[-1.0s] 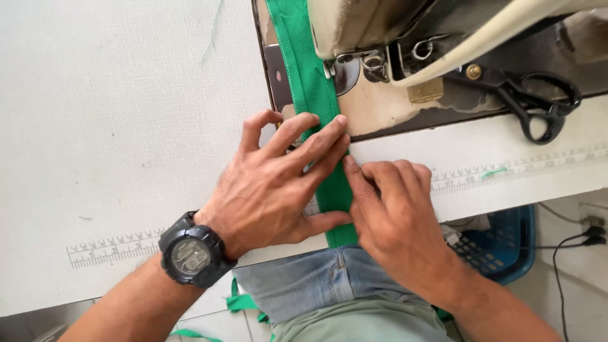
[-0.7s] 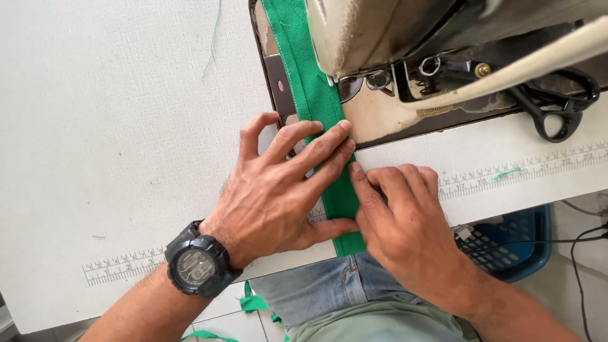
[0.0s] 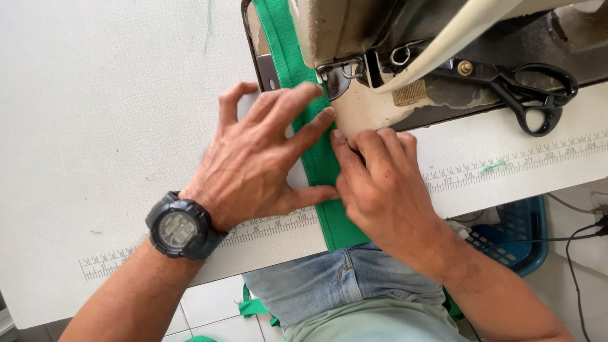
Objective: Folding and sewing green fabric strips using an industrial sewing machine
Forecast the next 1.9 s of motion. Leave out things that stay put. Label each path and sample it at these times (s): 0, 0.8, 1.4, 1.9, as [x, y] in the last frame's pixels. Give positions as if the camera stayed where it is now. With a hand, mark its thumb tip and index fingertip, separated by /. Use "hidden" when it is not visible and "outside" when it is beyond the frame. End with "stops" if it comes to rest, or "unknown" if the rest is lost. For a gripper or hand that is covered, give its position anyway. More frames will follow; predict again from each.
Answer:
green fabric strip: [313, 119] [329, 170] [340, 184] [334, 180]
left hand: [343, 194]/[328, 114] [344, 220]/[339, 202] [354, 219]/[368, 190] [351, 221]/[353, 191]
right hand: [348, 161]/[335, 135] [363, 264]/[380, 227] [374, 270]/[376, 247] [370, 269]/[372, 249]

